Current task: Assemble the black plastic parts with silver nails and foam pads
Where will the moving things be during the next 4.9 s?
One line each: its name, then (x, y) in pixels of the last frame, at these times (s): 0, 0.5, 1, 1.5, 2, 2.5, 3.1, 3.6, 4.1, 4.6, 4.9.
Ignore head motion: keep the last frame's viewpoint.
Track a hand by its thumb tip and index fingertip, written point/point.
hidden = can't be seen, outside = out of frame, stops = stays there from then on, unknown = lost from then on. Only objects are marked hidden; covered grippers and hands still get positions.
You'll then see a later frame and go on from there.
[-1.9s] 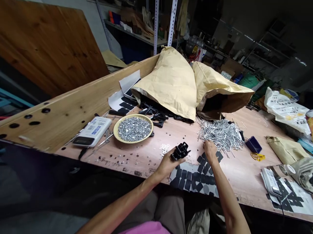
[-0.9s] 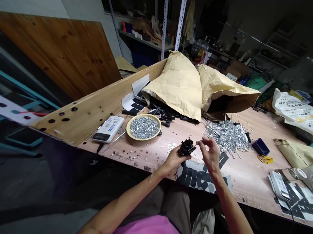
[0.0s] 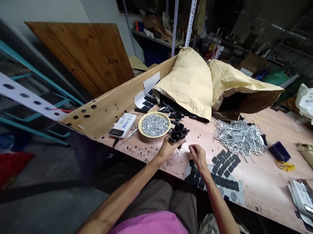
bunch of black plastic parts: (178, 133) (178, 136) (180, 138) (191, 141) (199, 154) (206, 151) (211, 162) (210, 158) (208, 161) (197, 148) (200, 143)
left hand: (187, 138)/(184, 133) (188, 141)/(185, 136) (189, 143)/(186, 136) (196, 151)/(196, 141) (208, 168)/(205, 158) (215, 160)/(210, 157) (217, 166)/(214, 159) (215, 162)/(211, 163) (213, 161)/(209, 161) (202, 145)/(199, 146) (199, 135)/(198, 136)
right hand: (189, 145)/(187, 147) (182, 152)/(179, 145) (214, 138)/(213, 141) (219, 140)/(215, 139) (219, 150)/(216, 139) (202, 160)/(197, 150) (204, 168)/(205, 156) (208, 164)/(206, 158) unknown

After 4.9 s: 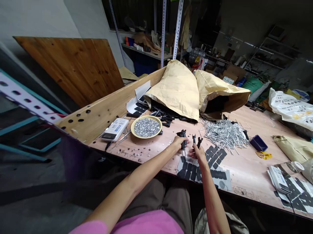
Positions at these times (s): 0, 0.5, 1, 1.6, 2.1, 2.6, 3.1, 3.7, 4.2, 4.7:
black plastic part with nail: hidden hidden (173, 156) (155, 172) (162, 165) (169, 161) (172, 165) (176, 165) stops
left hand: (188, 134)/(188, 136) (191, 133)/(189, 133) (183, 172)/(186, 164) (166, 156)/(169, 157) (172, 153)/(175, 154) (175, 156)/(177, 153) (176, 164)/(181, 162) (178, 166)/(183, 162) (181, 161)/(186, 158) (181, 162)/(187, 158)
right hand: (193, 143)/(191, 147) (193, 141)/(198, 138) (183, 164)/(181, 169) (177, 150)/(174, 151) (175, 149)/(178, 148) (179, 155)/(176, 153) (181, 160)/(180, 162) (184, 160)/(181, 164) (188, 155)/(183, 157) (188, 156)/(183, 156)

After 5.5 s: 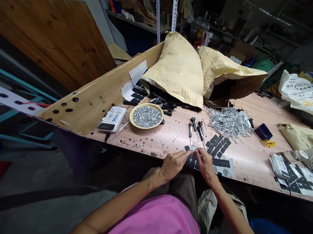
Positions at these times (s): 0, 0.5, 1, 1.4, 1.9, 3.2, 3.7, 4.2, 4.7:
black plastic part with nail: (184, 156) (185, 157) (186, 156) (186, 157) (192, 158) hidden hidden (213, 182) (223, 182)
black plastic part with nail: (191, 130) (191, 130) (191, 130) (191, 130) (191, 130) (184, 131) (188, 141) (185, 146) (187, 148)
left hand: (186, 156)/(193, 152) (190, 155)/(195, 153) (192, 155)/(197, 153) (193, 155)/(196, 157) (198, 150)/(199, 150) (192, 138)/(193, 142) (200, 144)/(203, 143) (196, 145)/(199, 146) (198, 148)/(201, 149)
right hand: (196, 151)/(194, 156) (196, 147)/(195, 154) (196, 149)/(195, 154) (197, 149)/(196, 153) (195, 157)/(191, 157) unknown

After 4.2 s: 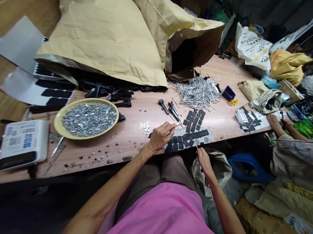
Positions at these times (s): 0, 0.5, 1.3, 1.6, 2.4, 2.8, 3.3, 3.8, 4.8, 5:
black plastic part with nail: (199, 151) (206, 147) (207, 147) (220, 155) hidden hidden hidden hidden hidden hidden
black plastic part with nail: (161, 133) (164, 133) (166, 138) (166, 134) (139, 147) (138, 149) (149, 145) (151, 154) (158, 146) (158, 146)
left hand: (172, 127)/(176, 127) (175, 130)/(179, 129) (178, 133)/(182, 132) (171, 130)/(175, 128) (142, 135)/(145, 131) (142, 132)/(146, 129) (155, 135)/(159, 130) (161, 139)/(164, 132) (164, 143)/(169, 137) (164, 142)/(169, 136)
right hand: (200, 149)/(198, 153) (205, 146)/(201, 149) (206, 147)/(204, 148) (217, 155)/(216, 156) (151, 120)/(150, 121) (150, 119)/(149, 121) (158, 128)/(164, 125) (166, 136)/(162, 135) (170, 137)/(168, 134) (170, 137)/(169, 134)

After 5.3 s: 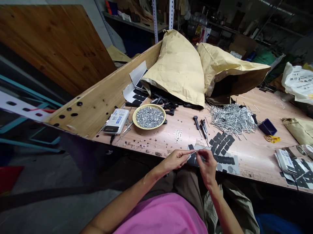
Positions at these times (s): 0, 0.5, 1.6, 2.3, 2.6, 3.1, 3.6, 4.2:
black plastic part with nail: (185, 156) (185, 157) (185, 163) (186, 159) (186, 160) (181, 168) (186, 159) (187, 160)
left hand: (192, 155)/(195, 151) (192, 157)/(195, 152) (192, 163)/(196, 165) (192, 158)/(195, 157) (189, 158)/(194, 154) (194, 163)/(196, 169) (192, 158)/(196, 158) (195, 159)/(198, 161)
right hand: (197, 153)/(198, 152) (197, 155)/(198, 153) (197, 162)/(193, 162) (197, 151)/(200, 160) (198, 154)/(197, 159) (200, 164)/(195, 163) (199, 157)/(194, 156) (199, 157)/(197, 157)

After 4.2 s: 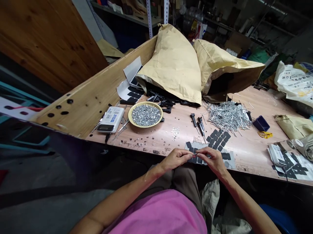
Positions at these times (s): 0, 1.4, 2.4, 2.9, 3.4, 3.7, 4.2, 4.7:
black plastic part with nail: (185, 157) (184, 154) (186, 157) (186, 158) (187, 154) (187, 157) (189, 158) (190, 161)
left hand: (193, 155)/(196, 158) (187, 152)/(192, 150) (193, 156)/(196, 158) (192, 158)/(196, 157) (193, 155)/(196, 151) (194, 158)/(197, 157) (194, 158)/(197, 154) (200, 158)/(199, 166)
right hand: (197, 154)/(195, 154) (195, 149)/(195, 155) (197, 158)/(194, 157) (198, 158)/(196, 160) (198, 155)/(198, 157) (198, 157)/(195, 157) (200, 154)/(197, 157) (202, 159)/(197, 159)

